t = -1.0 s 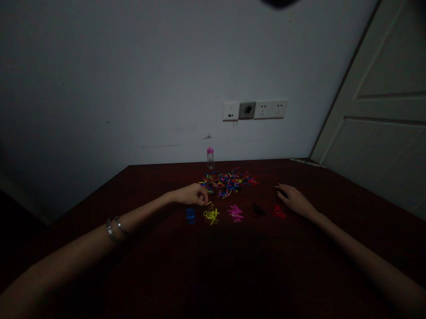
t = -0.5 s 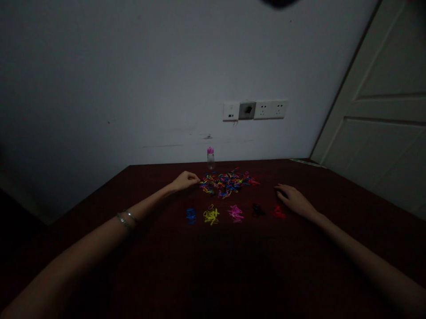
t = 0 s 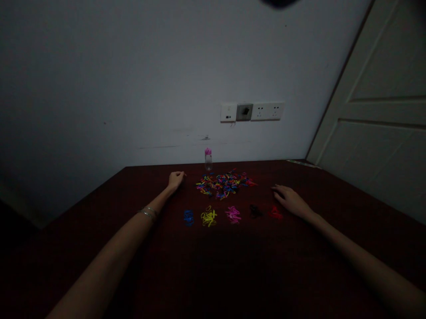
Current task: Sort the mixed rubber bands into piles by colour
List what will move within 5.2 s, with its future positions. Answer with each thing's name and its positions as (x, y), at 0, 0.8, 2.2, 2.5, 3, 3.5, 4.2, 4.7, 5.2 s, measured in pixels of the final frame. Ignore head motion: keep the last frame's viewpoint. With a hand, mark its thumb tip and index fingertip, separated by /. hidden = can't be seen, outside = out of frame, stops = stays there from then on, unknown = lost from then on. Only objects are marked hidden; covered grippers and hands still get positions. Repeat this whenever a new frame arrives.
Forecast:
yellow rubber band: hidden hidden hidden hidden (198, 185) (199, 183) (207, 202) hidden hidden
left hand: (184, 173)/(186, 177) (183, 175)/(186, 178) (184, 176)/(186, 179) (188, 178)/(189, 180) (198, 185)/(198, 184) (199, 184)/(199, 184) (203, 203)/(207, 203) (198, 188)/(201, 188) (181, 175)/(182, 175)
right hand: (274, 194)/(271, 189) (260, 186)/(255, 180) (268, 192)/(264, 190) (272, 192)/(267, 187) stops

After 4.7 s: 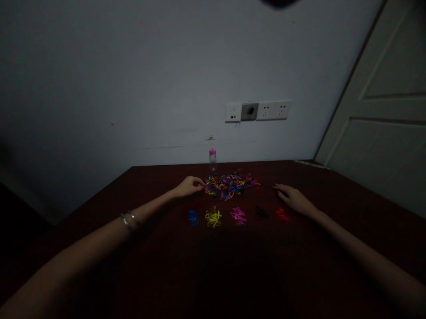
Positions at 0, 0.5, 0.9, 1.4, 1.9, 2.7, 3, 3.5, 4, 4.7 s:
red rubber band: hidden hidden (259, 185) (259, 185) (275, 201) hidden hidden hidden hidden hidden
left hand: (202, 188)/(205, 188) (186, 174)/(186, 175) (186, 176)/(188, 176) (186, 176)/(188, 176) (187, 174)/(188, 177) (192, 179)/(192, 180) (203, 180)/(201, 179) (209, 180)/(209, 180) (210, 180)/(209, 180) (208, 177)/(209, 176)
right hand: (278, 193)/(272, 188) (278, 193)/(271, 188) (270, 190)/(265, 187) (264, 188)/(257, 184) (280, 198)/(274, 196) (279, 191)/(274, 187) stops

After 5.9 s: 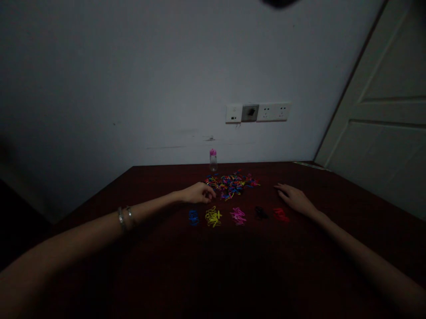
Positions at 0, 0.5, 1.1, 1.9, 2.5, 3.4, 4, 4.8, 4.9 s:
yellow rubber band: hidden hidden hidden hidden (256, 183) (257, 188) (223, 206) hidden hidden
left hand: (208, 200)/(215, 198) (187, 176)/(189, 174) (182, 176)/(186, 174) (181, 177)/(184, 173) (181, 177)/(185, 174) (181, 177)/(185, 174) (182, 177)/(186, 175) (192, 182)/(195, 181) (195, 184)/(197, 183)
right hand: (279, 192)/(275, 187) (279, 192)/(274, 187) (279, 192)/(274, 188) (260, 185)/(258, 180) (260, 184)/(256, 179) (261, 189)/(258, 185) (230, 206)/(224, 201) (273, 185)/(269, 180) (275, 186)/(271, 182)

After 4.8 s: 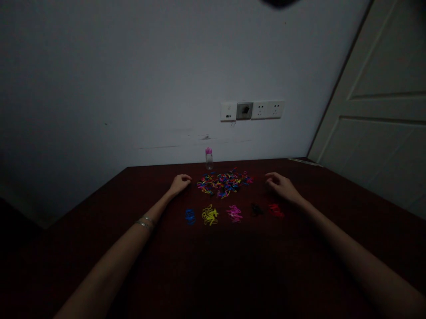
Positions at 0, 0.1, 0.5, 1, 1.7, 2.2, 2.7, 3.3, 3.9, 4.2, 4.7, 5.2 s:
yellow rubber band: hidden hidden (199, 183) (199, 181) (209, 205) hidden hidden hidden hidden hidden hidden hidden
blue rubber band: hidden hidden hidden hidden hidden hidden hidden (247, 182) (229, 185) (194, 208) hidden hidden
left hand: (189, 181)/(192, 180) (192, 184)/(194, 182) (197, 183)/(198, 183) (196, 181)/(197, 182) (206, 203)/(209, 200) (183, 177)/(187, 176) (179, 178)/(182, 176) (181, 178)/(183, 178) (181, 179)/(184, 179) (181, 179)/(184, 179) (182, 179)/(185, 179) (190, 185)/(191, 182)
right hand: (268, 181)/(265, 177) (270, 183)/(266, 179) (270, 185)/(266, 183) (270, 185)/(265, 184) (270, 185)/(265, 184) (270, 185)/(264, 184) (269, 185)/(264, 183) (250, 185)/(249, 183) (232, 185)/(231, 185) (203, 207)/(200, 205) (233, 187)/(228, 186) (270, 190)/(266, 189)

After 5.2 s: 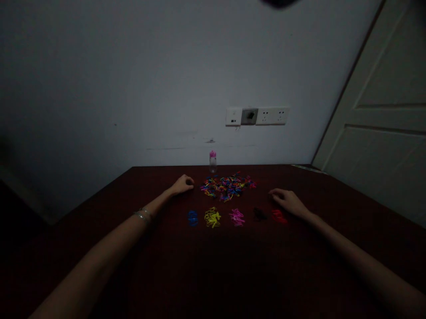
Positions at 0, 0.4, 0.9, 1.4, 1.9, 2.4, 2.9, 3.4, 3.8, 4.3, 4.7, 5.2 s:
blue rubber band: (197, 186) (197, 187) (196, 189) (192, 210) (190, 212) hidden hidden hidden hidden hidden hidden hidden
yellow rubber band: hidden hidden hidden hidden hidden hidden (226, 199) (226, 199) (226, 198) (222, 220) stops
left hand: (193, 187)/(194, 184) (196, 188)/(197, 188) (194, 189)/(195, 189) (185, 208)/(189, 206) (186, 184)/(190, 183) (184, 179)/(186, 178) (185, 181)/(187, 182) (186, 182)/(188, 182) (185, 182)/(188, 182) (186, 181)/(188, 183) (187, 182)/(189, 183) (197, 182)/(198, 182)
right hand: (273, 196)/(268, 195) (273, 199)/(268, 197) (273, 199)/(268, 196) (273, 200)/(268, 196) (273, 199)/(268, 196) (272, 199)/(267, 196) (252, 199)/(247, 197) (229, 199)/(228, 199) (227, 198)/(226, 199) (228, 211)/(222, 207) (263, 196)/(259, 195) (272, 197)/(267, 195)

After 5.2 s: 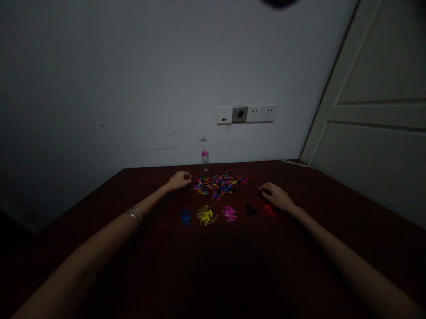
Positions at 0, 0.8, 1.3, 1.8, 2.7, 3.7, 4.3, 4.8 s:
pink rubber band: hidden (221, 199) (228, 208) hidden hidden hidden hidden hidden
black rubber band: hidden hidden hidden hidden (234, 191) (247, 193) (250, 208) hidden
left hand: (190, 182)/(192, 181) (218, 201)/(218, 201) (221, 193)/(223, 194) (182, 175)/(185, 176) (183, 176)/(185, 176) (183, 177)/(185, 177) (184, 177)/(186, 178) (200, 173)/(202, 172)
right hand: (263, 192)/(258, 191) (263, 193)/(258, 191) (263, 193)/(258, 191) (263, 192)/(258, 191) (236, 192)/(237, 193) (249, 192)/(248, 193) (261, 196)/(260, 198) (269, 194)/(265, 194)

